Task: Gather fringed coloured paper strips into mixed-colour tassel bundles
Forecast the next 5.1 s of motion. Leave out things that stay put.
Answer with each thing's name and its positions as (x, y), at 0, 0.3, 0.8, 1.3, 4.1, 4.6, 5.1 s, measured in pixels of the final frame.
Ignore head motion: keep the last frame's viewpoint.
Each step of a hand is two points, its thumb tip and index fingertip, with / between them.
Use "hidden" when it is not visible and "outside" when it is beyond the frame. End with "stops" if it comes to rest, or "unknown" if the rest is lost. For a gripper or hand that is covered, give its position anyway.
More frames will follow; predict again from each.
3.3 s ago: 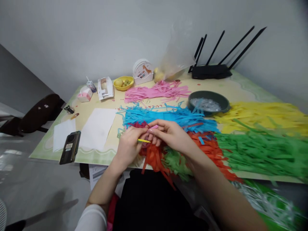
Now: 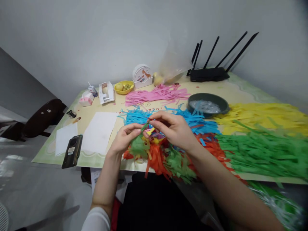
multicoloured paper tassel bundle: (154, 151) (152, 151) (152, 153) (152, 153) hidden outside (82, 226)
long white ribbon: hidden hidden hidden hidden hidden (126, 109) (135, 201)
left hand: (145, 130)/(148, 129) (139, 128)/(139, 122) (140, 130)/(141, 124) (140, 131)/(140, 127) unknown
right hand: (150, 123)/(146, 122) (150, 132)/(145, 128) (150, 133)/(145, 131) (148, 133)/(145, 131) unknown

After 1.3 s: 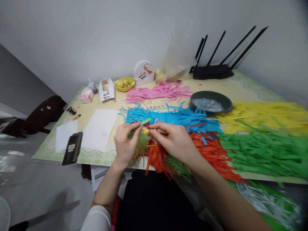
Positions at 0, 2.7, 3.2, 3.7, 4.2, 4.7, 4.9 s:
multicoloured paper tassel bundle: (153, 151) hidden outside (82, 222) (118, 201) (104, 195) (109, 193)
long white ribbon: hidden hidden (127, 106) (135, 198) (168, 160) (199, 162) (202, 163)

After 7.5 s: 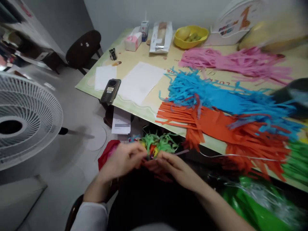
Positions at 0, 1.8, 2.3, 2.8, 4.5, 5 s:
multicoloured paper tassel bundle: (153, 153) (118, 140) (127, 174) (133, 163) hidden hidden
long white ribbon: (202, 154) (224, 224) outside (178, 199) hidden (153, 172)
left hand: (145, 154)/(143, 158) (128, 141)/(125, 140) (129, 189)/(138, 183) (144, 179)/(146, 175) unknown

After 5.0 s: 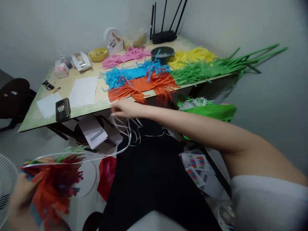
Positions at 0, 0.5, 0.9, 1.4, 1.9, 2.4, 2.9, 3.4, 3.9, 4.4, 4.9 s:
multicoloured paper tassel bundle: hidden (97, 165) (97, 161) (128, 112) (103, 89) (121, 98) (123, 94) (113, 97) (107, 113) (107, 100) (104, 95)
long white ribbon: (126, 133) (142, 137) (144, 133) (121, 82) (122, 71) (122, 77) (114, 81) (101, 87) (100, 104) hidden hidden
right hand: (115, 116)/(117, 117) (153, 139)/(155, 137) (153, 121)/(154, 122) (96, 60)/(98, 54) (133, 54)/(135, 57) (132, 69)/(135, 74) (119, 72)/(116, 75) (112, 98)/(106, 88) (113, 112)/(102, 103) (105, 97)/(104, 92) (107, 114)/(99, 109)

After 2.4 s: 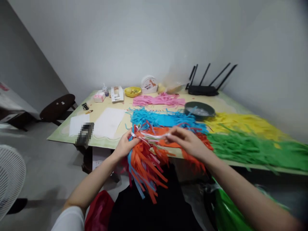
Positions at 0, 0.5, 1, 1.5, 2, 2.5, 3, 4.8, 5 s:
multicoloured paper tassel bundle: (143, 162) (147, 158) (135, 151) (122, 161) (128, 137) (127, 131) stops
long white ribbon: (152, 135) (141, 135) (127, 132) (120, 145) hidden hidden hidden hidden hidden
flat white cardboard package: (100, 158) (100, 158) (100, 158) (100, 158) (100, 158) (99, 165) (102, 167) hidden (59, 153)
left hand: (142, 139)/(142, 136) (147, 140)/(147, 134) (128, 134)/(131, 130) (113, 144)/(119, 143) (99, 169)/(95, 169) (98, 168)/(96, 169) (107, 175)/(109, 176) unknown
right hand: (166, 134)/(167, 138) (150, 130)/(146, 129) (134, 147)/(131, 134) (129, 160)/(122, 147) (127, 132)/(129, 126) (122, 164)/(116, 156) (111, 174)/(110, 169) (179, 201)/(174, 197) (144, 177)/(140, 168)

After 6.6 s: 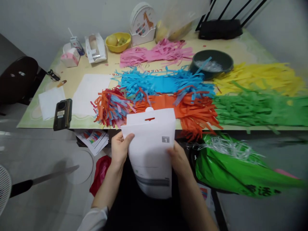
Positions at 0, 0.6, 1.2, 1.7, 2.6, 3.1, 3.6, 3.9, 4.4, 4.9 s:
flat white cardboard package: (151, 153) (153, 157) (156, 135) (152, 128) (151, 149) (152, 148) (149, 153) (150, 154) (148, 155) (149, 160)
left hand: (134, 134)/(133, 132) (131, 133)/(130, 143) (133, 132)/(135, 136) (129, 134)/(133, 138) (133, 134)/(127, 135) (133, 135)/(127, 136) (132, 135)/(126, 135) (133, 137)/(130, 133) (131, 136)/(127, 135) (131, 135)/(129, 132)
right hand: (164, 145)/(159, 143) (177, 132)/(173, 141) (179, 135)/(179, 147) (176, 138)/(175, 147) (174, 138)/(176, 137) (172, 138)/(176, 139) (170, 139)/(174, 132) (170, 139)/(171, 135) stops

